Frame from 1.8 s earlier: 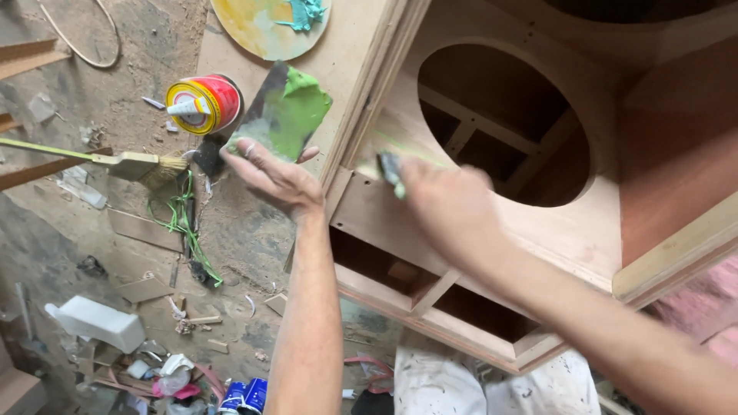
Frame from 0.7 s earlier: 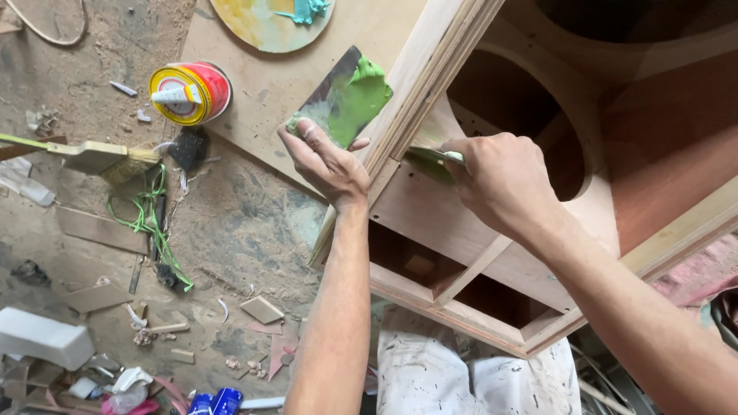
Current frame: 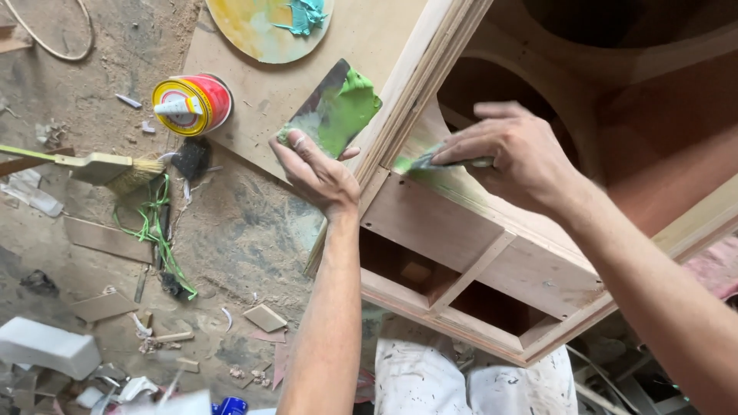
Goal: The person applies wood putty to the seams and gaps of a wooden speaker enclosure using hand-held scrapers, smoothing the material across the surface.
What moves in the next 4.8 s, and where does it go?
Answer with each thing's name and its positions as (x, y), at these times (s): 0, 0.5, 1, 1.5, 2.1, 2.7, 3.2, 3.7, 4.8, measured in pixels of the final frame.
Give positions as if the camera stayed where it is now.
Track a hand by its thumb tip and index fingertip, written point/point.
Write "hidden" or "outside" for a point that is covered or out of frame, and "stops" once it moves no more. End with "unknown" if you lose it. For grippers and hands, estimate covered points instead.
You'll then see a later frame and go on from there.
metal scraper loaded with green putty: (334, 111) (325, 115) (323, 114) (331, 110) (333, 112) (320, 106) (320, 105) (320, 104) (316, 111)
putty-smeared metal scraper: (438, 159) (423, 153) (483, 193) (489, 196) (489, 199) (523, 226) (534, 211) (550, 242) (587, 253)
left hand: (290, 133)/(292, 125) (286, 142)/(275, 135) (291, 138)/(269, 133) (292, 133)/(280, 122) (293, 132)/(274, 122) (294, 136)/(246, 140) stops
right hand: (468, 158)/(440, 158) (449, 156)/(422, 163) (511, 185)/(479, 192) (525, 211)/(504, 204) (504, 190)/(483, 187) (531, 246)/(514, 236) (545, 211)/(521, 215) (552, 267)/(537, 241) (634, 273)/(582, 246)

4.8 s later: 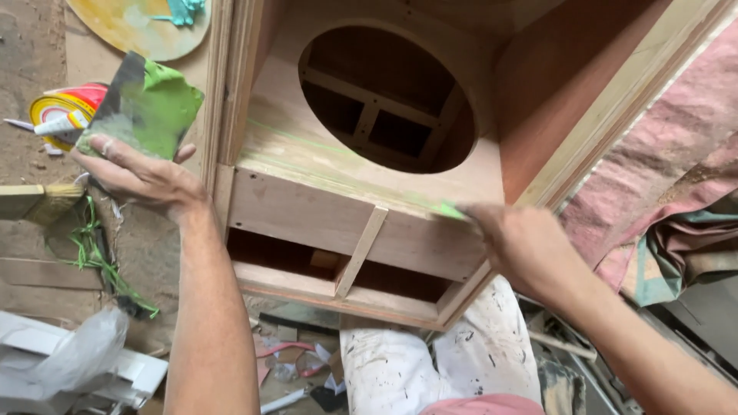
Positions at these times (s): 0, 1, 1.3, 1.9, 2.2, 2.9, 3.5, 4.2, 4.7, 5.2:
metal scraper loaded with green putty: (143, 111) (155, 104) (156, 101) (157, 98) (157, 94) (159, 92) (152, 90) (154, 90) (175, 162) (363, 296)
putty-smeared metal scraper: (454, 213) (452, 210) (484, 201) (462, 213) (460, 214) (465, 208) (512, 216) (438, 189) (546, 260) outside
left hand: (102, 142)/(73, 149) (108, 145)/(72, 136) (110, 140)/(81, 134) (111, 134)/(75, 132) (110, 133)/(79, 131) (112, 132)/(80, 130) (106, 135)/(78, 132) (105, 134)/(78, 129) (140, 213)/(131, 189) (328, 315)/(337, 309)
right hand: (495, 226)/(450, 207) (479, 233)/(455, 208) (502, 222)/(473, 201) (476, 216)/(453, 210) (481, 224)/(467, 233) (496, 214)/(484, 227) (510, 196)/(510, 197) (451, 176)/(455, 181) (554, 263)/(544, 256) outside

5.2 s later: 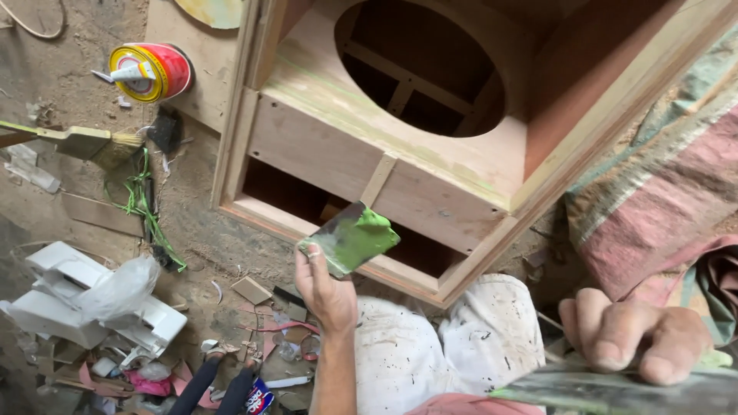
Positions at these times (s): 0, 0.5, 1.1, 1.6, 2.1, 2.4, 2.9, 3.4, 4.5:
metal scraper loaded with green putty: (351, 239) (213, 231) (243, 226) (296, 227) (317, 210) (263, 194) (243, 191) (229, 180) (231, 200)
putty-smeared metal scraper: (611, 390) (393, 245) (415, 259) (397, 281) (371, 276) (383, 264) (473, 274) (416, 236) (392, 237)
left hand: (313, 248)/(324, 246) (179, 238)/(188, 246) (203, 221)/(217, 221) (260, 220)/(274, 214) (273, 208)/(293, 197) (213, 193)/(226, 183) (191, 190)/(205, 182) (178, 180)/(191, 174) (182, 206)/(194, 197)
right hand: (656, 372)/(632, 362) (393, 272)/(379, 233) (412, 275)/(399, 244) (399, 303)/(388, 267) (376, 299)/(354, 270) (389, 272)/(382, 245) (473, 279)/(485, 264) (407, 243)/(414, 218) (381, 245)/(372, 222)

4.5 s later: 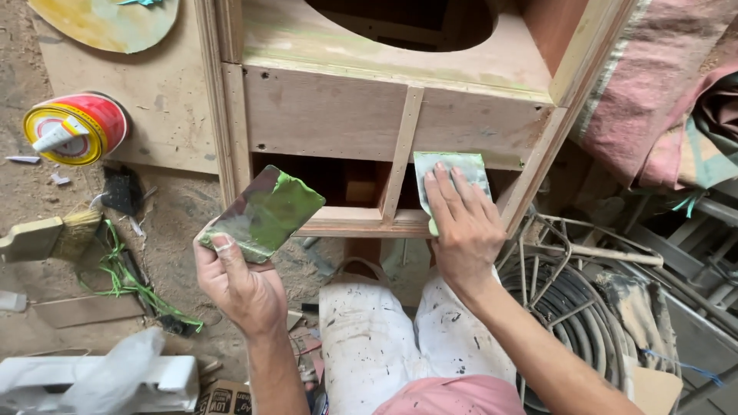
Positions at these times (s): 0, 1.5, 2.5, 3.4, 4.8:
metal scraper loaded with green putty: (263, 213) (273, 224) (272, 208) (519, 211) (552, 202)
putty-smeared metal scraper: (451, 182) (540, 191) (553, 193) (556, 304) (634, 303)
left hand: (213, 240)/(220, 226) (228, 250)/(240, 240) (228, 221)/(241, 215) (477, 173)/(493, 174) (527, 170)/(537, 190)
right hand: (440, 197)/(424, 175) (550, 198)/(542, 209) (568, 197)/(565, 195) (546, 294)/(553, 279) (628, 311)/(649, 316)

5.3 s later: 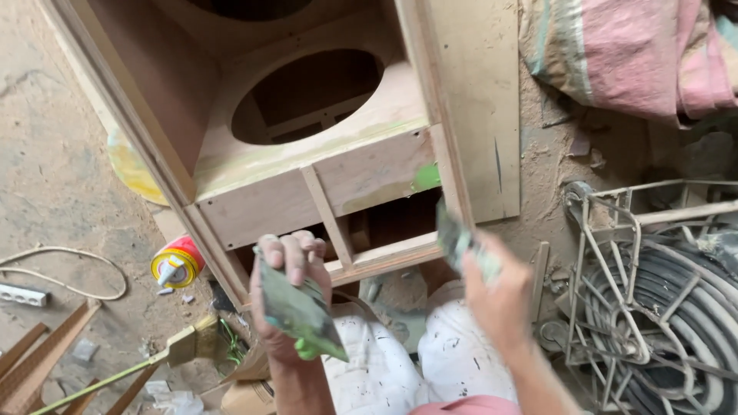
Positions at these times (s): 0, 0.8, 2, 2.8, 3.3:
metal scraper loaded with green putty: (297, 309) (116, 295) (279, 274) (348, 351) (349, 371)
putty-smeared metal scraper: (461, 244) (427, 176) (369, 224) (348, 188) (336, 196)
left hand: (273, 284)/(277, 266) (91, 269)/(114, 266) (262, 291)/(259, 277) (342, 367)/(332, 359) (341, 384)/(333, 378)
right hand: (465, 254)/(460, 238) (423, 186)/(420, 183) (408, 236)/(356, 237) (384, 198)/(352, 216) (365, 208)/(335, 220)

